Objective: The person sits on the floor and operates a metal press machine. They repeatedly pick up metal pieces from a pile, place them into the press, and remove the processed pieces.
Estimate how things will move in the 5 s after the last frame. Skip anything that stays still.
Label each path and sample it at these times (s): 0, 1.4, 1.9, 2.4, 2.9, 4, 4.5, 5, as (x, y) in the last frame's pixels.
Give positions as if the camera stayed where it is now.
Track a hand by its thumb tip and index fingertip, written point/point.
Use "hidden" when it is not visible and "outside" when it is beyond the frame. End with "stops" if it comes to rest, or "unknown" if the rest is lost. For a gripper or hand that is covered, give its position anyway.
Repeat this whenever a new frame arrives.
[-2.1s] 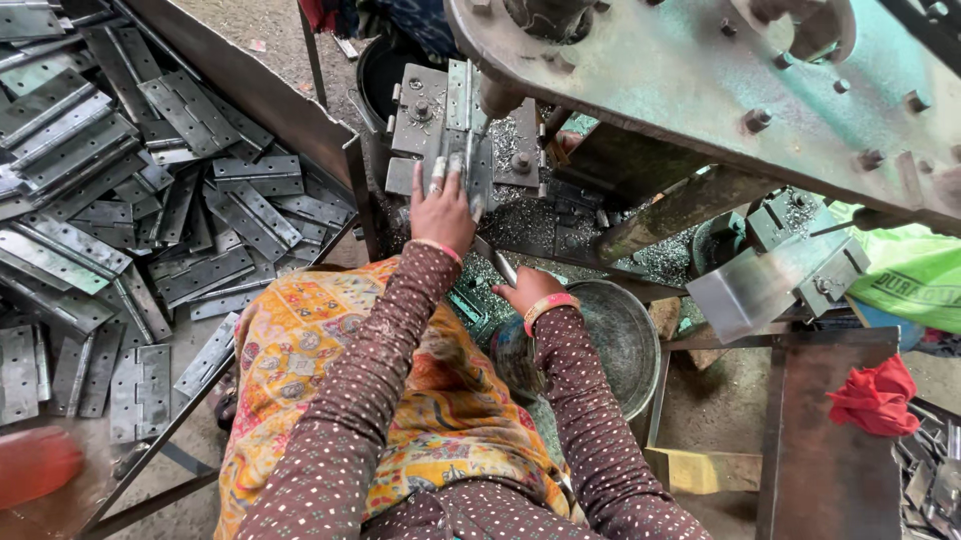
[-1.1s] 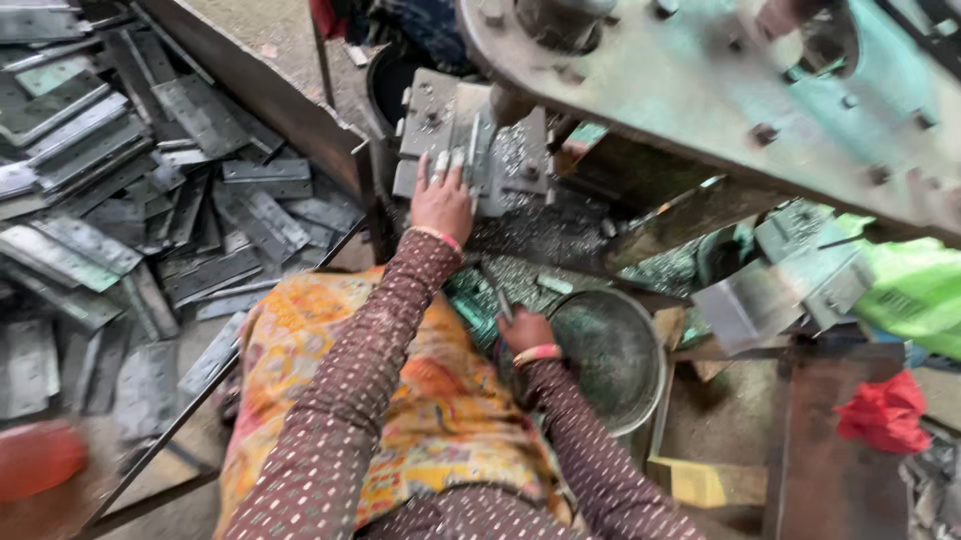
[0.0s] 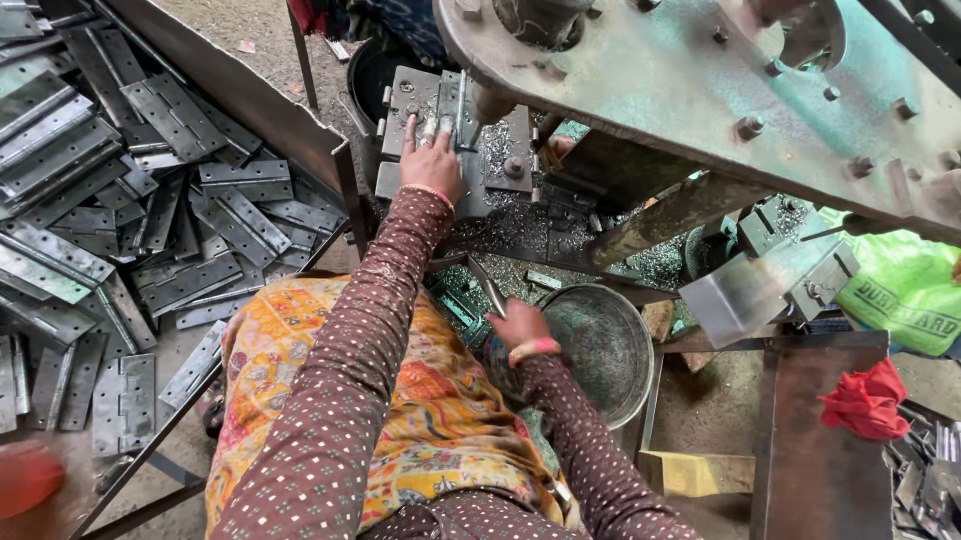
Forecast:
steel hinge: (455, 114) (464, 207) (427, 170) (434, 176) (453, 170) (451, 152) (452, 131) (456, 104)
metal lever handle: (490, 289) (500, 266) (494, 271) (494, 272) (490, 267) (483, 292) stops
left hand: (459, 159)/(444, 167) (457, 232)/(454, 211) (454, 195)/(456, 164) (460, 211)/(443, 184) (461, 202)/(447, 188) (454, 199)/(442, 187) (460, 184)/(446, 175) (456, 161)/(446, 170)
right hand: (487, 311)/(504, 315) (505, 253)/(533, 244) (505, 254)/(534, 244) (500, 261)/(525, 251) (488, 271)/(512, 262) (482, 314)/(499, 308) (483, 312)/(498, 310) (485, 306)/(503, 305)

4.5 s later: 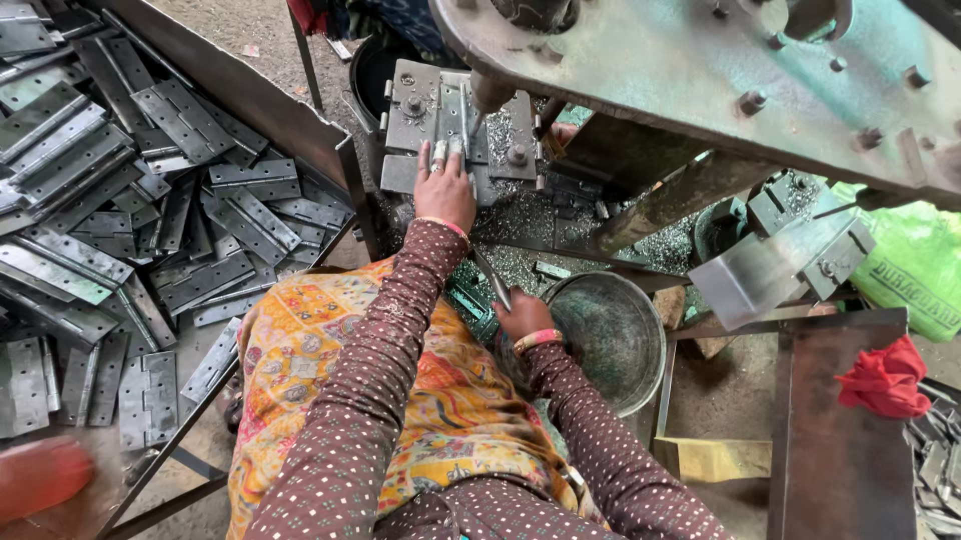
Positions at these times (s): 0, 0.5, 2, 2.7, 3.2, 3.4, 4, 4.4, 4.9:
steel hinge: (459, 123) (463, 96) (458, 111) (458, 111) (461, 89) (458, 90) (457, 88) hidden hidden
steel hinge: (251, 225) (251, 225) (271, 179) (461, 195) (459, 164) (460, 164) (458, 161) (457, 149) (460, 139)
metal lever handle: (494, 282) (497, 279) (497, 265) (497, 262) (498, 280) (498, 266) (494, 282) (495, 286) (499, 267)
left hand: (468, 177)/(455, 168) (465, 154)/(455, 163) (289, 199)/(255, 175) (478, 238)/(448, 217) (457, 202)/(448, 186) (457, 198)/(447, 179) (464, 197)/(447, 175) (465, 180)/(449, 159) (459, 183)/(450, 183)
right hand: (493, 304)/(508, 302) (496, 299)/(514, 298) (496, 292)/(519, 287) (490, 288)/(513, 281) (493, 304)/(513, 309) (496, 290)/(517, 289) (490, 304)/(511, 303) (493, 300)/(515, 301) (496, 296)/(516, 296)

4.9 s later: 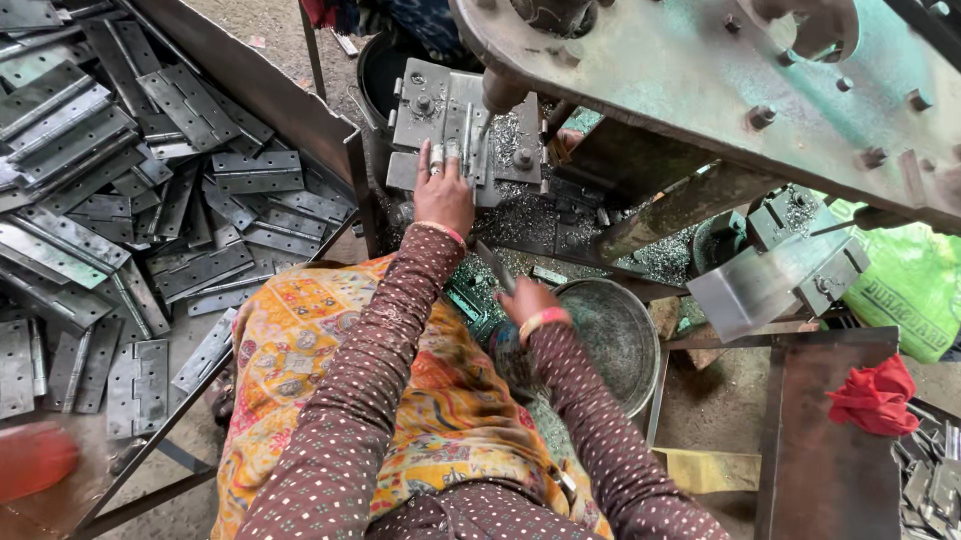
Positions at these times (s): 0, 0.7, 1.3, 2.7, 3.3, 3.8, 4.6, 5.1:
steel hinge: (464, 141) (464, 124) (467, 108) (438, 165) (459, 171) (462, 160) (463, 147) (464, 124)
metal lever handle: (499, 270) (490, 289) (492, 291) (502, 268) (502, 271) (492, 283) stops
left hand: (462, 185)/(453, 185) (469, 173)/(458, 161) (464, 158)/(450, 172) (470, 186)/(446, 165) (466, 201)/(453, 189) (466, 194)/(452, 187) (468, 188)/(450, 181) (473, 184)/(456, 182)
right hand: (495, 299)/(515, 300) (489, 310)/(507, 311) (492, 313)/(510, 316) (517, 253)/(538, 247) (515, 255)/(534, 251) (490, 309)/(510, 290) (493, 308)/(508, 296) (490, 313)/(507, 310)

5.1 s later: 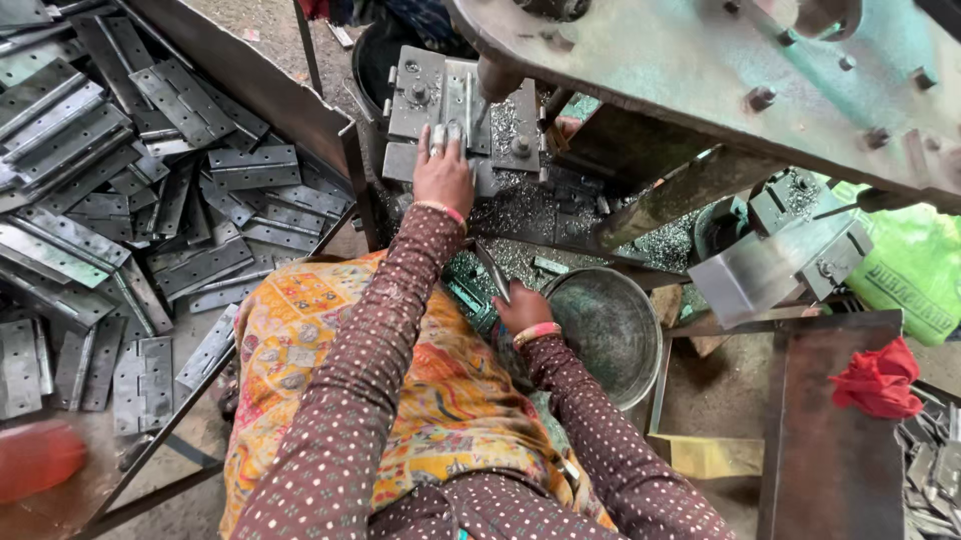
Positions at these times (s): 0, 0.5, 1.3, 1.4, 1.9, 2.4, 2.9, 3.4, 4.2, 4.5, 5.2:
steel hinge: (466, 112) (465, 96) (465, 94) (465, 94) (465, 94) (465, 94) (465, 94) (467, 86) (465, 68) hidden hidden
steel hinge: (254, 166) (254, 166) (249, 155) (252, 153) (274, 197) (426, 145) (442, 169) (468, 161) (465, 133) (466, 140) (469, 109)
metal lever handle: (495, 274) (495, 279) (505, 256) (503, 254) (499, 257) (498, 258) (501, 261) (501, 260) (494, 282) (494, 272) (502, 261)
left hand: (475, 173)/(458, 172) (473, 143)/(458, 144) (264, 174)/(261, 157) (267, 169)/(265, 144) (283, 207)/(272, 199) (444, 182)/(433, 144) (445, 201)/(423, 188) (467, 194)/(457, 179) (472, 174)/(460, 165) (473, 186)/(453, 168) (468, 160)/(455, 160)
right hand: (493, 303)/(510, 300) (495, 294)/(513, 296) (502, 283)/(526, 276) (501, 282)/(526, 274) (497, 283)/(521, 277) (496, 285)/(520, 278) (494, 287)/(519, 281) (498, 286)/(519, 279) (494, 300)/(511, 301) (493, 301)/(513, 299) (497, 288)/(519, 286)

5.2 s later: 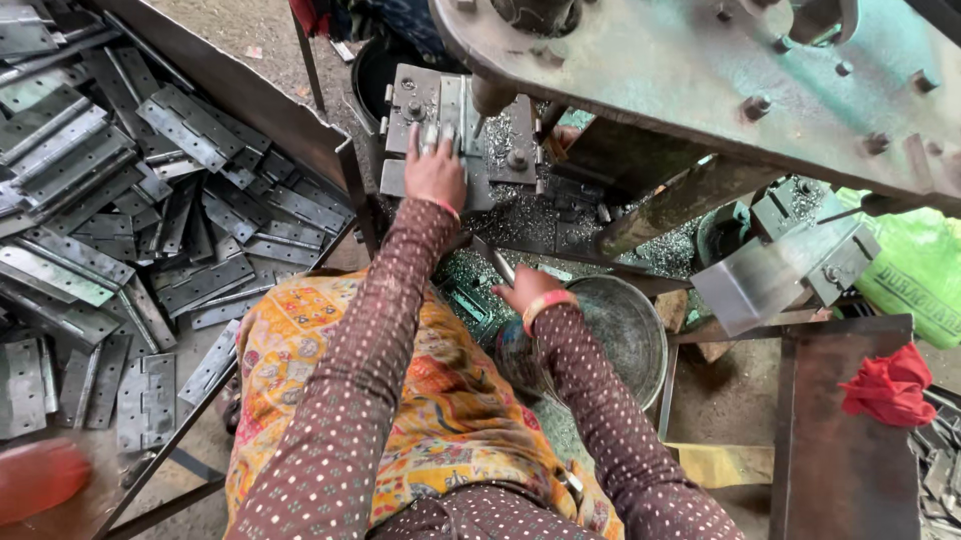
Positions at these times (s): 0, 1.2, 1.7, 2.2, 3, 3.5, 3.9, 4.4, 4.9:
steel hinge: (459, 117) (467, 182) (431, 174) (453, 163) (455, 146) (454, 154) (456, 137) (459, 128) (457, 104)
metal lever handle: (502, 267) (499, 268) (498, 265) (491, 285) (497, 279) (491, 298) (495, 266) (495, 275) (503, 288)
left hand: (462, 168)/(449, 168) (470, 198)/(460, 191) (446, 197)/(405, 166) (459, 194)/(447, 171) (465, 179)/(446, 158) (461, 186)/(444, 178) (460, 182)/(450, 178) (464, 184)/(451, 183) (461, 172)/(458, 174)
right hand: (497, 295)/(520, 291) (509, 252)/(533, 242) (507, 257)/(530, 249) (483, 308)/(512, 292) (493, 303)/(515, 301) (490, 310)/(505, 313) (495, 294)/(517, 290) (493, 301)/(514, 295) (499, 309)/(517, 305)

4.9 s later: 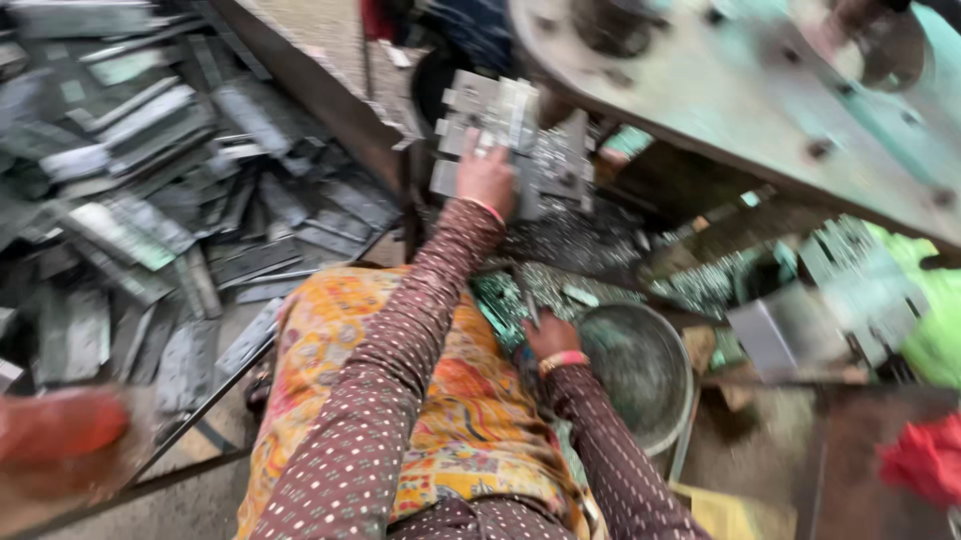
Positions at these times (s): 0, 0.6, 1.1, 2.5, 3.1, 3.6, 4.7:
steel hinge: (258, 116) (248, 108) (287, 143) (491, 199) (496, 196) (486, 192) (507, 179)
left hand: (505, 182)/(501, 183) (287, 134)/(273, 102) (309, 167)/(306, 153) (477, 220)/(474, 203) (504, 230)/(486, 205) (468, 211)/(460, 191) (503, 210)/(490, 192)

